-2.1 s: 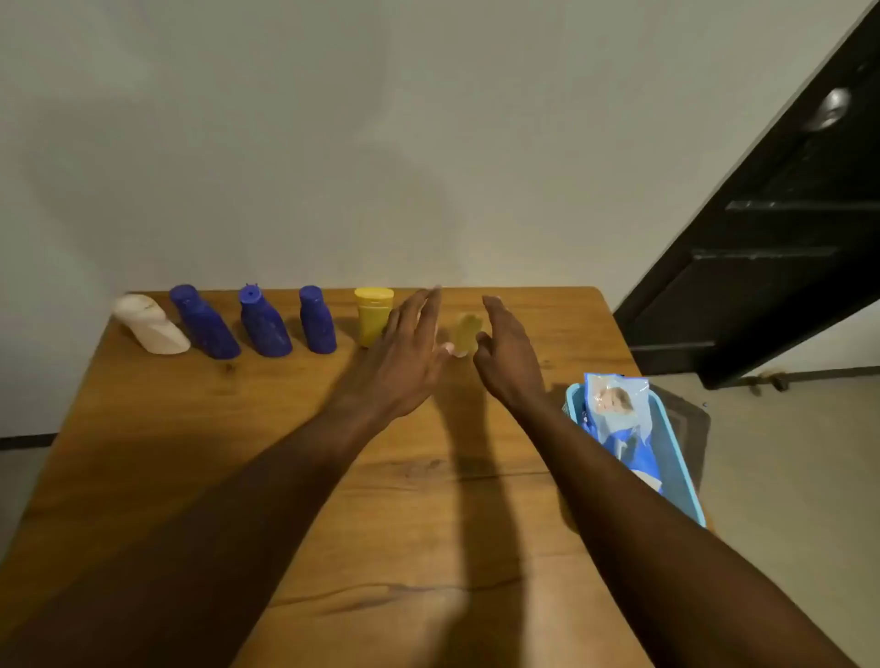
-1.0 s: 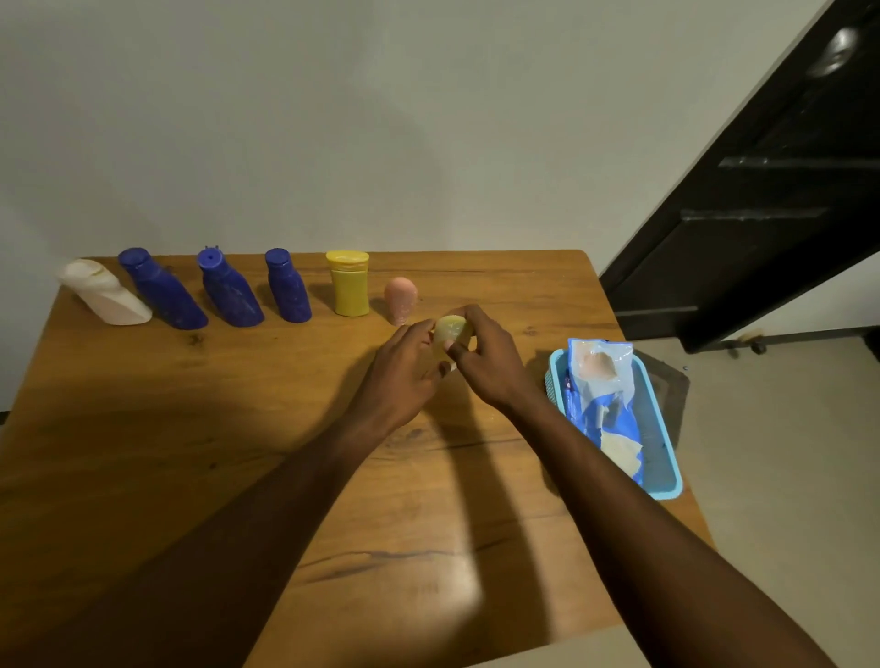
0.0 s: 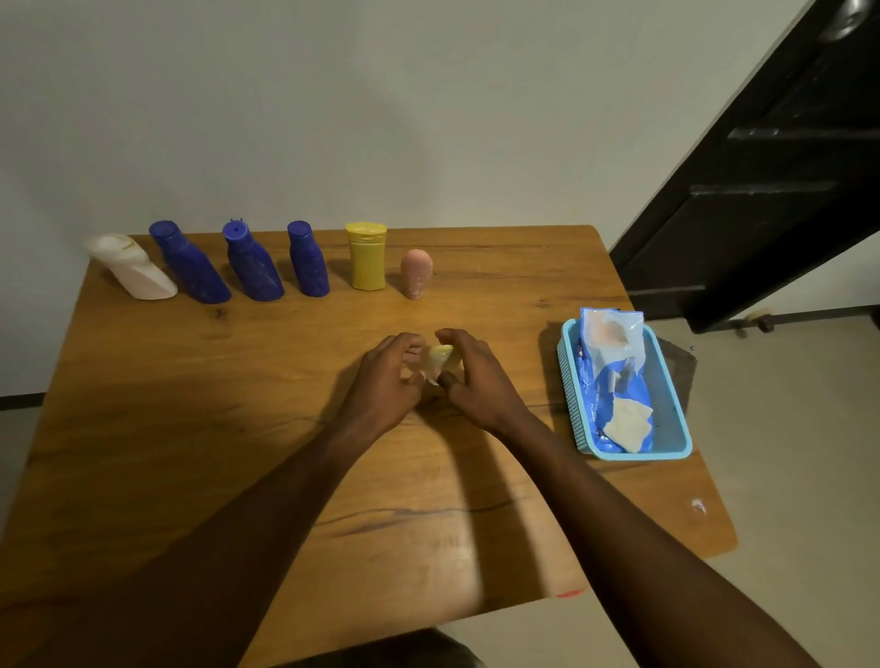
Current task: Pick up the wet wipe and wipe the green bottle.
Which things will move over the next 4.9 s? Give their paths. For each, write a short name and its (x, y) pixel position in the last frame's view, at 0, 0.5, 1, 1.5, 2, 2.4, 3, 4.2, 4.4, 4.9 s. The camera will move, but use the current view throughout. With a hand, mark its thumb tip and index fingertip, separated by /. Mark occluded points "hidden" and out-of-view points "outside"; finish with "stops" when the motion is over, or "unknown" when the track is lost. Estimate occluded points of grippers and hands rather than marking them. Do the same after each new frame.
white wet wipe: (628, 424) (628, 424) (628, 424) (627, 424) (617, 358) (510, 334) (434, 333) (436, 356) (447, 331) (443, 347)
left hand: (424, 377)/(424, 340) (519, 306)/(518, 287) (607, 377)/(606, 345) (610, 397)/(609, 364) (571, 337)/(576, 321) (432, 342)/(423, 297) (433, 363)/(435, 345) (424, 342)/(429, 340) (432, 344)/(438, 337) (425, 333)/(431, 328)
right hand: (441, 375)/(439, 331) (523, 313)/(521, 301) (637, 370)/(631, 352) (635, 405)/(630, 401) (632, 336)/(633, 357) (507, 341)/(508, 325) (460, 344)/(444, 337) (447, 378)/(436, 370) (461, 348)/(452, 335) (455, 368)/(444, 359)

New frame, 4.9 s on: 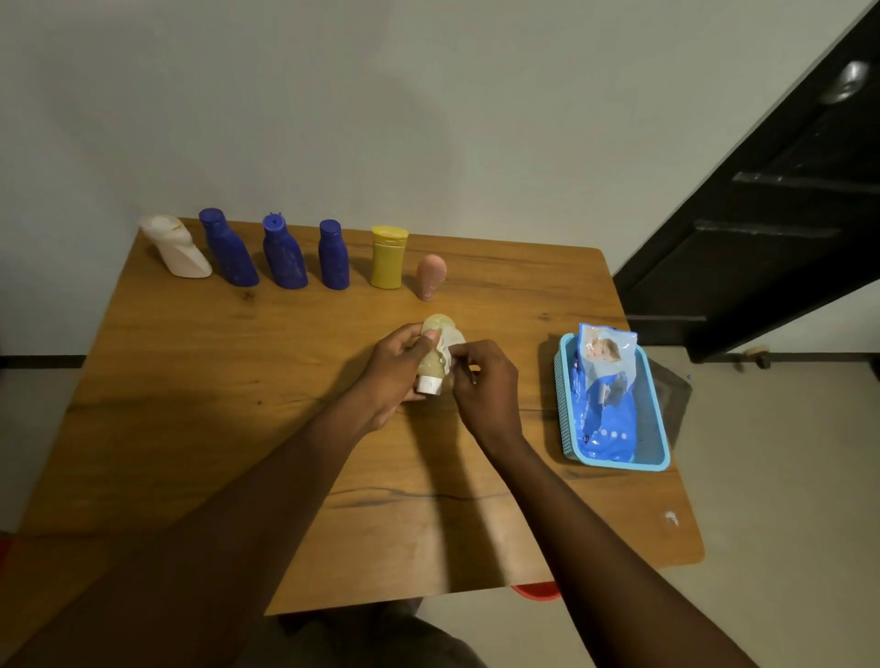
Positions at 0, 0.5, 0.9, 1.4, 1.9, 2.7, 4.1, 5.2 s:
pale green bottle with white cap: (435, 354) (430, 338) (431, 348) (436, 350) (440, 348) (439, 356) (428, 357) (418, 375)
white wet wipe: (450, 344) (430, 362) (443, 335) (445, 344) (457, 329) (441, 361) (414, 389) (428, 357)
left hand: (435, 330)/(440, 327) (427, 323)/(432, 320) (434, 325)/(438, 322) (441, 324)/(442, 323) (444, 324)/(445, 321) (443, 332)/(447, 324) (421, 350)/(438, 337) (427, 356)/(438, 330)
right hand: (458, 365)/(449, 355) (441, 385)/(425, 371) (453, 358)/(437, 348) (455, 365)/(444, 350) (467, 342)/(458, 333) (452, 360)/(449, 352) (428, 388)/(420, 385) (442, 350)/(436, 345)

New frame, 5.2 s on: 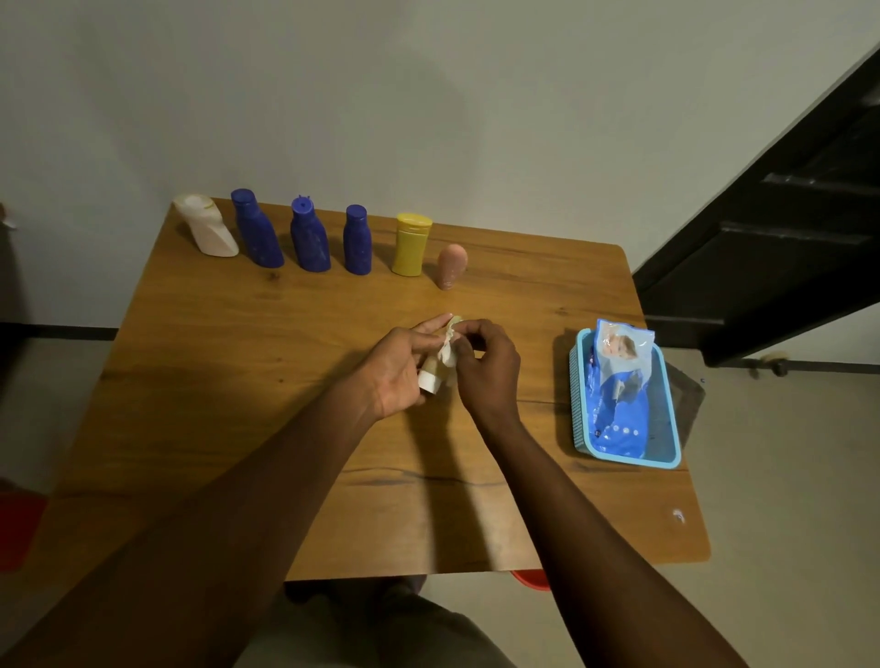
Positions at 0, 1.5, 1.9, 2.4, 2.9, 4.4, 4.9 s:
pale green bottle with white cap: (437, 361) (433, 324) (425, 317) (426, 330) (439, 343) (454, 358) (452, 347)
white wet wipe: (448, 344) (440, 357) (427, 348) (443, 340) (449, 347) (463, 317) (476, 335)
left hand: (446, 343)/(458, 319) (422, 309)/(432, 307) (423, 307)/(435, 315) (437, 329)/(441, 327) (446, 333)/(454, 327) (470, 327)/(474, 338) (461, 320)/(472, 340)
right hand: (461, 338)/(455, 333) (459, 368)/(444, 350) (436, 367)/(423, 349) (467, 357)/(455, 341) (465, 352)/(452, 336) (473, 325)/(469, 315) (485, 342)/(472, 321)

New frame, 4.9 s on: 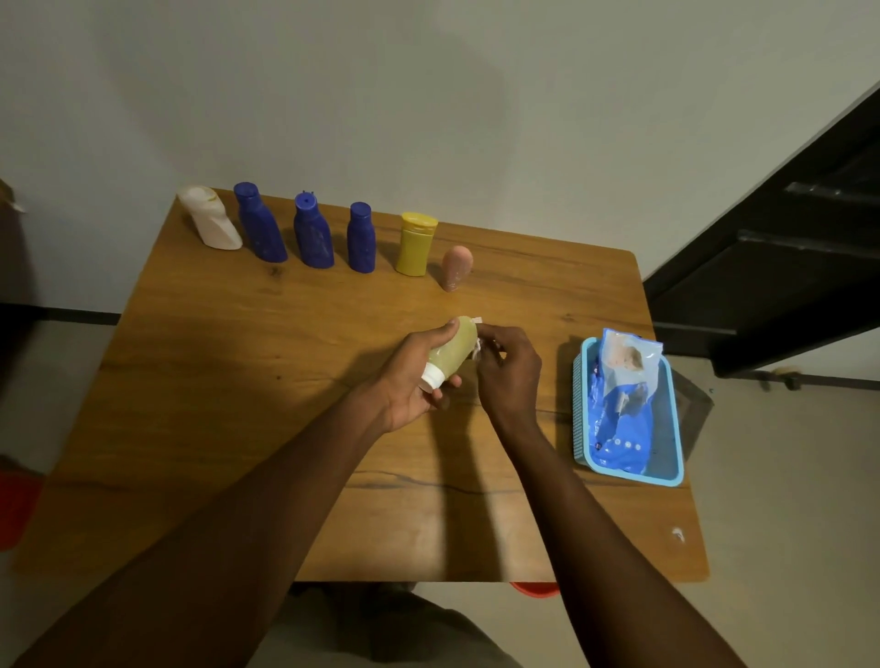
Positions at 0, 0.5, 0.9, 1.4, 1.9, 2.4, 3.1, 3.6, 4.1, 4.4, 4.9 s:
pale green bottle with white cap: (451, 353) (443, 350) (442, 356) (433, 355) (421, 351) (419, 339) (433, 341) (438, 337) (435, 336) (445, 348) (437, 345)
white wet wipe: (477, 342) (489, 329) (465, 324) (449, 320) (414, 350) (410, 364) (430, 337) (441, 328) (422, 361) (454, 318) (432, 336)
left hand: (462, 326)/(473, 347) (447, 315)/(464, 342) (446, 325)/(461, 351) (437, 327)/(452, 350) (423, 324)/(436, 344) (419, 313)/(439, 345) (420, 312)/(445, 335) (423, 310)/(444, 323) (415, 315)/(438, 330) (436, 317)/(448, 324) (423, 315)/(443, 327)
right hand: (486, 349)/(474, 326) (501, 332)/(495, 319) (475, 330)/(467, 313) (462, 344)/(447, 322) (432, 373)/(412, 355) (430, 382)/(408, 377) (447, 359)/(431, 340) (456, 355)/(444, 334) (442, 385)/(419, 364) (469, 343)/(458, 322) (441, 358)/(433, 336)

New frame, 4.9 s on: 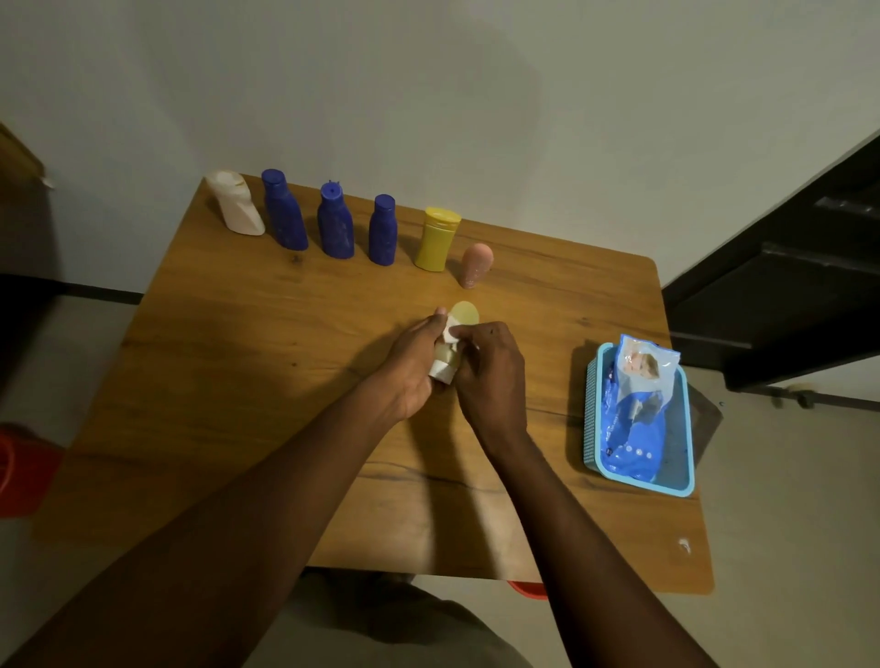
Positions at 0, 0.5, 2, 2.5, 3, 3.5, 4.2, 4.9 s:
pale green bottle with white cap: (454, 342) (449, 335) (446, 324) (450, 319) (450, 319) (446, 322) (437, 318) (447, 342)
white wet wipe: (451, 332) (440, 340) (455, 322) (447, 331) (446, 327) (441, 327) (444, 368) (469, 338)
left hand: (442, 311)/(461, 324) (439, 311)/(454, 321) (430, 307)/(444, 304) (433, 304)/(449, 302) (436, 307)/(454, 303) (430, 309)/(449, 304) (447, 302)/(450, 310) (458, 324)/(456, 333)
right hand: (459, 354)/(452, 332) (443, 364)/(434, 343) (466, 339)/(455, 322) (461, 353)/(447, 335) (455, 347)/(442, 332) (452, 348)/(437, 329) (465, 386)/(445, 365) (476, 365)/(468, 348)

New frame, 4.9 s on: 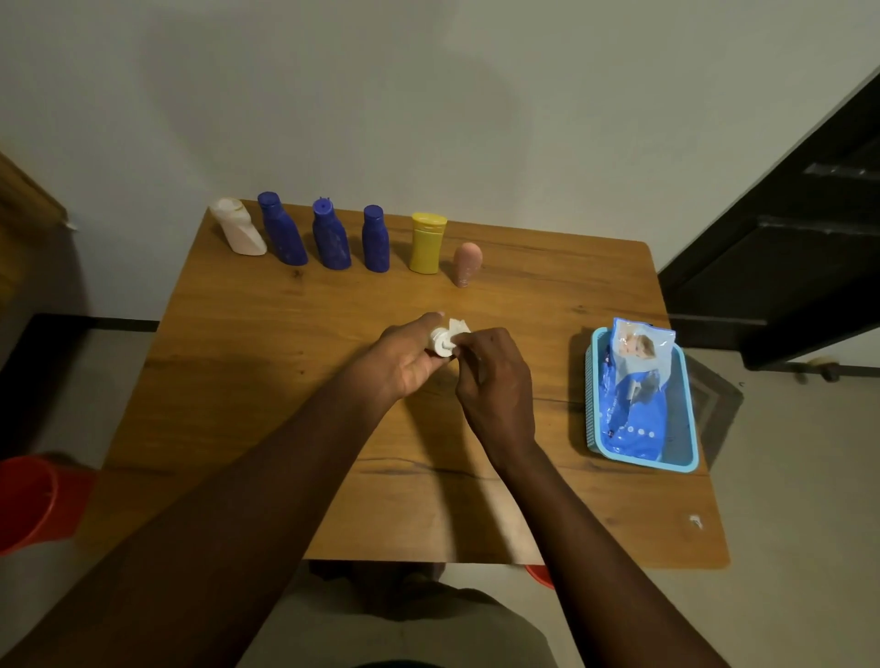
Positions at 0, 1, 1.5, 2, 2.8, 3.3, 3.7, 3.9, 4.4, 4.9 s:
pale green bottle with white cap: (440, 337) (432, 326) (445, 341) (433, 341) (434, 334) (432, 320) (439, 335) (445, 334) (438, 341) (471, 356)
white wet wipe: (457, 331) (452, 332) (455, 306) (453, 318) (456, 327) (436, 327) (458, 320) (461, 291) (452, 308) (489, 347)
left hand: (448, 320)/(448, 329) (449, 308)/(448, 316) (458, 324)/(459, 307) (448, 336)/(451, 314) (442, 321)/(430, 307) (426, 296)/(444, 304) (439, 306)/(455, 313) (442, 310)/(456, 313) (442, 317)/(458, 319) (476, 351)/(489, 338)
right hand: (465, 355)/(457, 341) (469, 342)/(460, 330) (469, 309)/(457, 299) (467, 322)/(456, 314) (462, 326)/(457, 318) (446, 330)/(438, 322) (465, 318)/(459, 310) (472, 300)/(467, 292) (464, 317)/(457, 305) (492, 360)/(491, 344)

